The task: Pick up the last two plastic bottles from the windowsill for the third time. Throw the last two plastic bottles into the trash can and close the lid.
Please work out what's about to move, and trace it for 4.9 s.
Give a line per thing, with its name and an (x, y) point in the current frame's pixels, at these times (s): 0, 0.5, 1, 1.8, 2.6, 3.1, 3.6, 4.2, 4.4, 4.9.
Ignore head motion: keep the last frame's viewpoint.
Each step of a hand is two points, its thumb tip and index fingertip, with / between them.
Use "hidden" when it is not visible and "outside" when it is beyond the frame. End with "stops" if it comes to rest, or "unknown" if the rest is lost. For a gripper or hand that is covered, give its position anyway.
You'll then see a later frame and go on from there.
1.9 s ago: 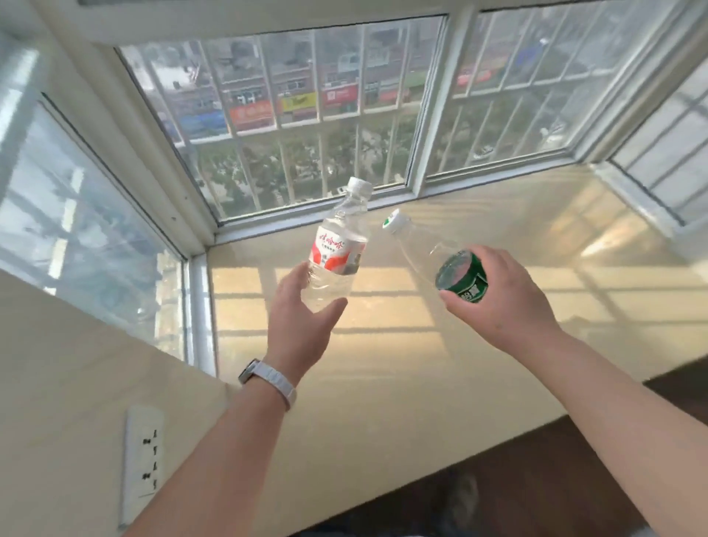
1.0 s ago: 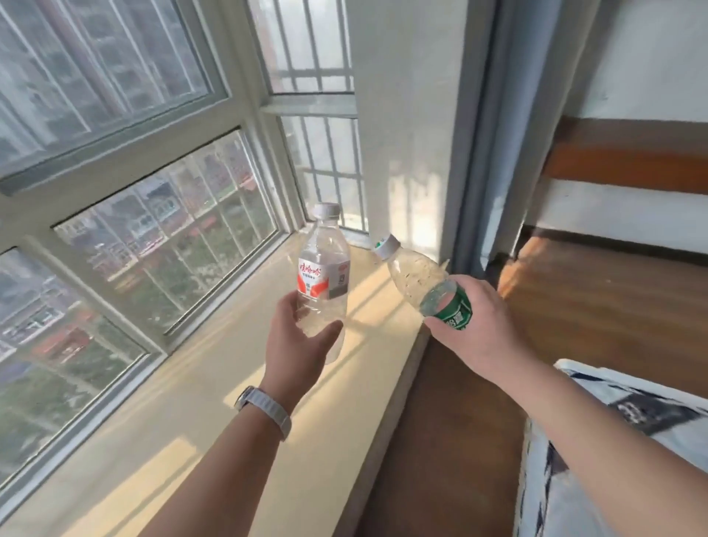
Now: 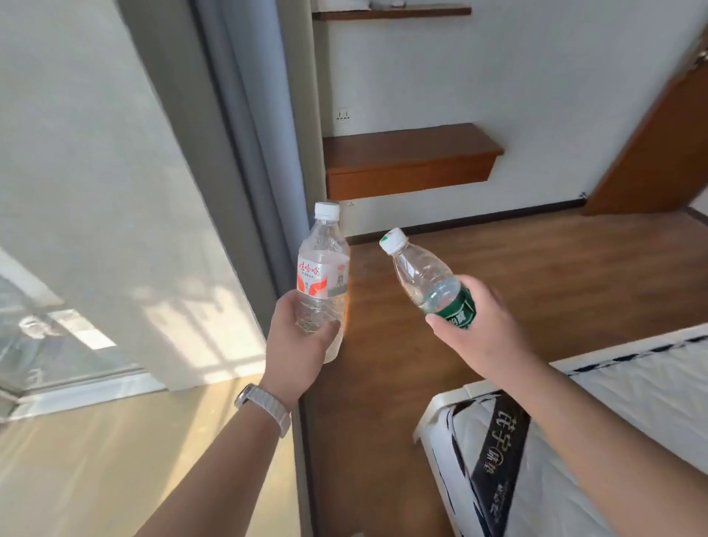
clear plastic bottle with red and white label: (323, 281) (337, 213) (385, 143) (485, 104) (626, 95) (707, 96) outside outside outside outside
clear plastic bottle with green label: (440, 292) (431, 237) (455, 166) (533, 129) (667, 135) outside outside outside outside outside
left hand: (334, 322)/(310, 294) (344, 242)/(327, 224) (390, 164)/(375, 148) (487, 115)/(481, 105) (623, 107)/(622, 99) (700, 108)/(701, 99) outside outside outside outside
right hand: (430, 316)/(450, 278) (421, 248)/(438, 229) (445, 173)/(456, 164) (521, 131)/(537, 127) (653, 133)/(676, 135) outside outside outside outside outside

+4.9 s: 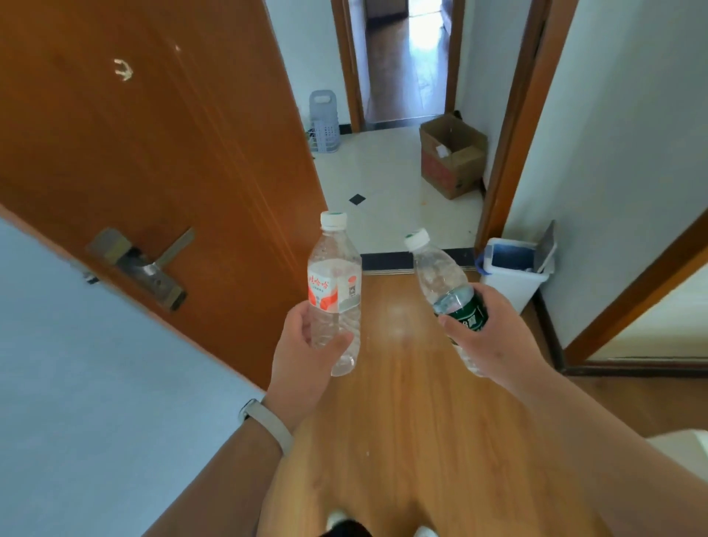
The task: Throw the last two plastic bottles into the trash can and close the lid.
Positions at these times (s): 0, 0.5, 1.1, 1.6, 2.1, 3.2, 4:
clear plastic bottle with red and white label: (334, 295) (391, 188) (464, 137) (540, 125) (537, 171) (530, 238) (530, 229)
clear plastic bottle with green label: (456, 303) (468, 219) (527, 174) (570, 158) (550, 184) (527, 243) (528, 240)
gray trash can lid: (545, 246) (545, 246) (545, 246) (545, 246) (545, 246) (545, 246) (555, 234)
left hand: (351, 328)/(324, 300) (398, 220)/(387, 200) (462, 163)/(456, 152) (531, 146)/(526, 139) (523, 185)/(526, 179) (528, 246)/(538, 241) (547, 226)/(562, 217)
right hand: (438, 320)/(456, 291) (459, 234)/(485, 222) (518, 188)/(544, 190) (556, 170)/(579, 178) (536, 195)/(551, 205) (519, 250)/(533, 257) (545, 245)/(559, 251)

